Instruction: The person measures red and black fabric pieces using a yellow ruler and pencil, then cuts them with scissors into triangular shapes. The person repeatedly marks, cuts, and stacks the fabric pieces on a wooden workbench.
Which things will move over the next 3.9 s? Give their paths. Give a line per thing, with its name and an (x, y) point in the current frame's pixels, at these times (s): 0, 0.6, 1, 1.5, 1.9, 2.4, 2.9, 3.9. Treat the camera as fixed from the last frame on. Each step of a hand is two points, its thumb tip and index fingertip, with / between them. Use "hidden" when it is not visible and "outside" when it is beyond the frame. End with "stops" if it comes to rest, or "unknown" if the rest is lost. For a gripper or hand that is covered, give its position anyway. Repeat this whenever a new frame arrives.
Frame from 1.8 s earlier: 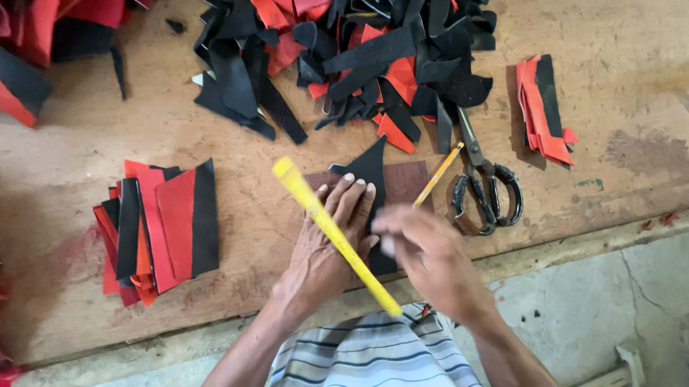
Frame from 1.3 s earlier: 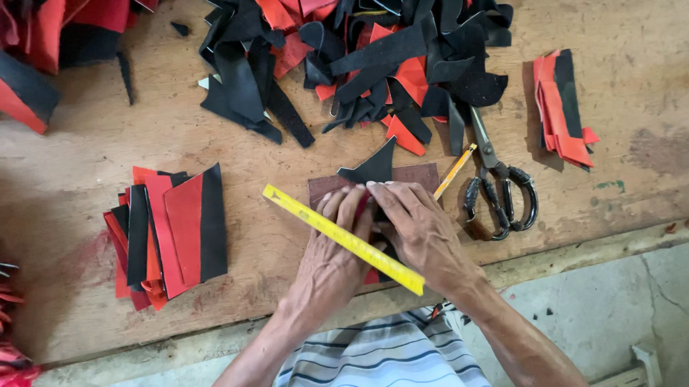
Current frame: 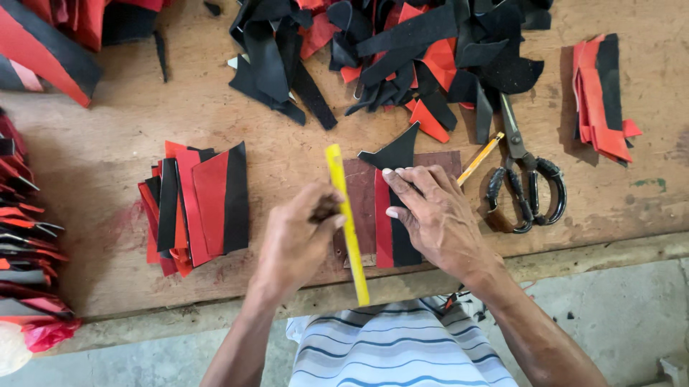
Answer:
yellow ruler: (348, 225) (366, 208) (365, 204) stops
yellow pencil: (479, 160) (479, 160) (479, 160) (479, 160) (479, 160) (479, 160) (479, 160) (448, 168)
left hand: (341, 219)/(339, 202) (359, 253)/(380, 176) (363, 251)/(365, 166) (367, 254)/(364, 165) (368, 254)/(364, 164) (368, 253)/(363, 164) (366, 250)/(362, 172) (364, 247)/(378, 166)
right hand: (389, 212)/(384, 170) (390, 211)/(385, 169) (388, 212)/(383, 170) (388, 211)/(382, 168) (386, 213)/(381, 170) (385, 214)/(381, 170) (384, 212)/(379, 170) (439, 183)/(480, 161)

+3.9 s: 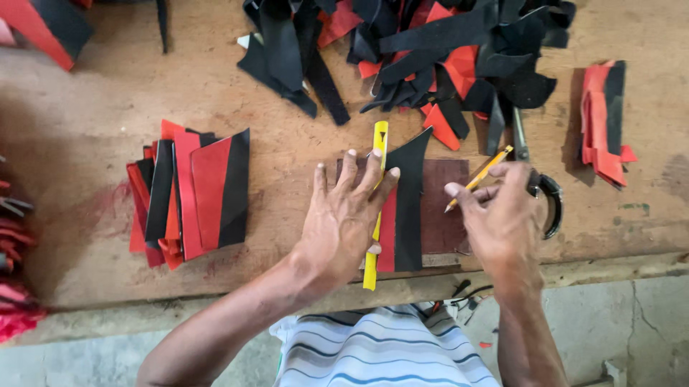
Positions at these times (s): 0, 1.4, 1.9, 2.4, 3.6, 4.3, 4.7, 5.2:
yellow ruler: (375, 205) (378, 207) (380, 205) (370, 205) (361, 218) stops
yellow pencil: (479, 178) (435, 148) (439, 144) (462, 152) stops
black-handled scissors: (523, 163) (523, 163) (523, 163) (523, 163) (587, 241) (473, 236) (470, 229) (471, 226)
black triangular fabric piece: (408, 158) (409, 153) (412, 150) (415, 159) (416, 105) (430, 135) (430, 129) (433, 124)
left hand: (371, 251)/(394, 169) (374, 249)/(391, 163) (377, 246)/(393, 163) (371, 250)/(372, 158) (409, 124)/(410, 105) (426, 156)/(430, 160) (425, 147)/(433, 146) (428, 143)/(435, 142)
right hand: (452, 190)/(495, 172) (398, 156)/(402, 148) (404, 157)/(409, 149) (478, 137)/(487, 130) (549, 271)/(554, 261) (446, 279)/(458, 250) (441, 263)/(459, 245) (445, 254)/(459, 254)

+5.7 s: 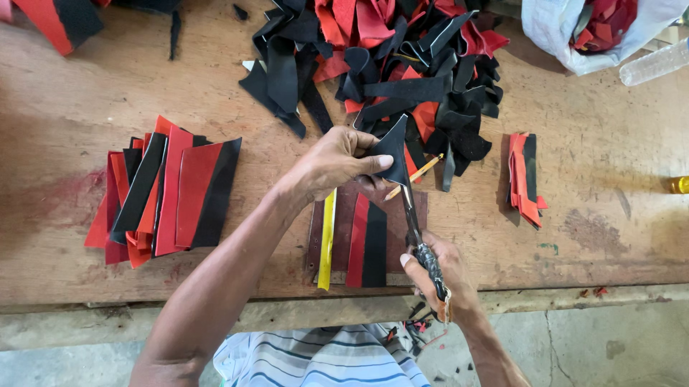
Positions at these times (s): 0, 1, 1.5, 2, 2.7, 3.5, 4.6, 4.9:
black-handled scissors: (418, 236) (413, 235) (411, 219) (408, 214) (439, 204) (417, 203) (413, 202) (420, 204)
black triangular fabric piece: (394, 151) (390, 152) (389, 155) (388, 166) (395, 147) (384, 134) stops
left hand: (390, 163)/(394, 162) (388, 149)/(391, 155) (388, 153)/(392, 156) (388, 157)/(393, 163) (389, 145)/(390, 137) (392, 154)/(387, 126) stops
right hand: (405, 257)/(410, 259) (397, 253)/(407, 258) (398, 238)/(403, 238) (394, 235)/(397, 233) (414, 230)/(418, 225) (397, 230)/(403, 223) (400, 228)/(401, 229) (401, 223)/(407, 225)

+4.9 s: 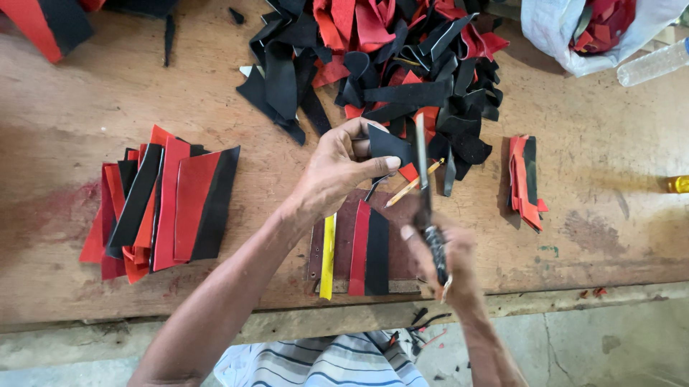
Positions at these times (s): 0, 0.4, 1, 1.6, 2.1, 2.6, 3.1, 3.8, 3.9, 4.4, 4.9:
yellow ruler: (328, 241) (328, 241) (328, 241) (349, 202) (336, 194) (331, 216) stops
black-handled scissors: (427, 213) (469, 191) stops
black triangular fabric piece: (388, 145) (395, 159) (392, 185) (418, 235) (410, 244) (543, 260) (582, 237) (530, 202) (528, 202) (533, 200) (533, 200)
red and black fabric panel: (369, 249) (369, 249) (369, 249) (382, 249) (375, 255) (502, 217) (523, 195) (526, 179) (527, 176) stops
thin black fabric offcut: (374, 188) (374, 188) (374, 188) (374, 188) (374, 188) (374, 188) (374, 188) (374, 188) (374, 188) (374, 188) (386, 179)
left hand: (396, 162)/(390, 136) (384, 169)/(392, 160) (375, 178)/(386, 161) (367, 260)/(362, 238) (363, 264)/(353, 225) (491, 208)/(482, 189) (514, 184)/(515, 168) (512, 184)/(518, 157) (510, 187)/(523, 155) (453, 209)/(475, 181) (320, 226)/(330, 206)
right hand: (408, 232)/(414, 234) (462, 214)/(483, 204) (392, 196)/(401, 167) (407, 232)/(409, 221) (396, 249)/(395, 230) (508, 269)/(511, 254) (558, 248)/(565, 243) (510, 214)/(518, 207) (504, 214)/(516, 208) (517, 201)/(529, 183) (381, 182)/(388, 155)

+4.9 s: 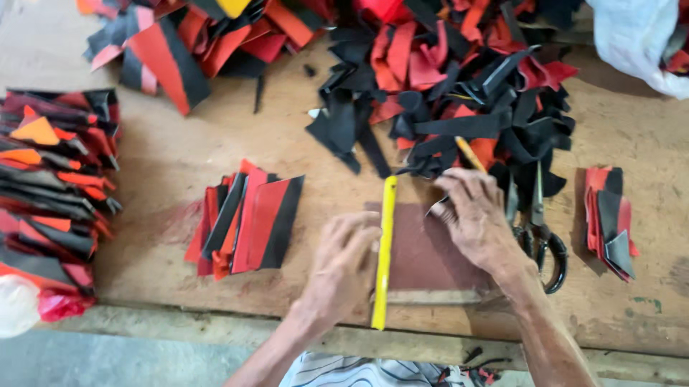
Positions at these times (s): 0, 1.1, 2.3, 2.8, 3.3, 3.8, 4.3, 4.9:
red and black fabric panel: (273, 224) (397, 248) (409, 263) stops
small red fabric triangle: hidden (433, 202) (455, 205) stops
thin black fabric offcut: (439, 205) hidden (445, 230) stops
long black fabric strip: (458, 126) (458, 126) (458, 126) (428, 125) (436, 132) (440, 128) (473, 96) (466, 110)
left hand: (371, 252)/(378, 234) (395, 238)/(393, 206) (394, 172)/(417, 138) (408, 159)/(410, 133) (399, 141)/(403, 135) (394, 172)/(401, 162) (390, 159)/(393, 142) (388, 132)/(392, 121)
right hand: (433, 209)/(438, 182) (424, 221)/(443, 190) (465, 191)/(462, 176) (447, 174)/(455, 168) (482, 176)/(472, 175) (428, 173)/(434, 165) (426, 131)/(424, 131) (425, 154)/(425, 145)

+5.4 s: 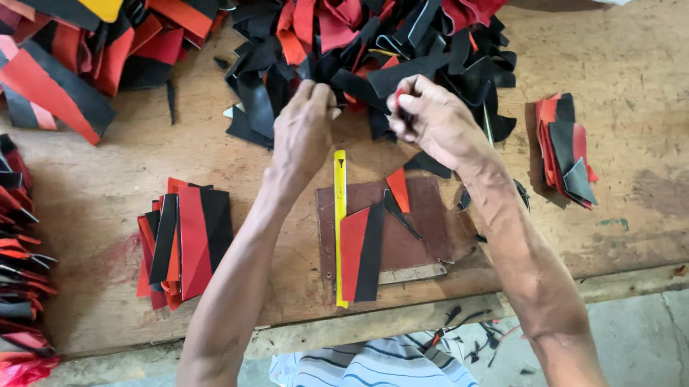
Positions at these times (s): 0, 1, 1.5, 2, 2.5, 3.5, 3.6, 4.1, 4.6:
yellow ruler: (340, 228) (340, 228) (340, 228) (315, 206) (290, 172) stops
yellow pencil: (411, 134) (411, 134) (411, 134) (411, 134) (411, 134) (411, 134) (411, 134) (413, 184) hidden
red and black fabric panel: (361, 254) (361, 254) (361, 254) (361, 254) (353, 237) (359, 254) stops
small red fabric triangle: (398, 188) (398, 188) (398, 188) (398, 188) (379, 173) hidden hidden hidden hidden
long black fabric strip: (407, 73) (407, 73) (407, 73) (407, 73) (407, 73) (362, 93) (378, 102) (377, 139) (364, 136)
left hand: (332, 107)/(330, 103) (384, 200)/(379, 188) (399, 234)/(402, 210) (320, 192)/(326, 165) (355, 243)/(344, 192) (355, 245)/(351, 211) (352, 241)/(347, 207) (359, 206)/(365, 172) (325, 158)/(318, 156)
right hand: (397, 95)/(399, 91) (513, 308)/(499, 291) (496, 291)/(483, 270) (420, 224)/(418, 201) (393, 189)/(391, 168) (388, 131)/(370, 120) (398, 141)/(376, 130) (405, 185)/(414, 165) (414, 169)/(417, 149)

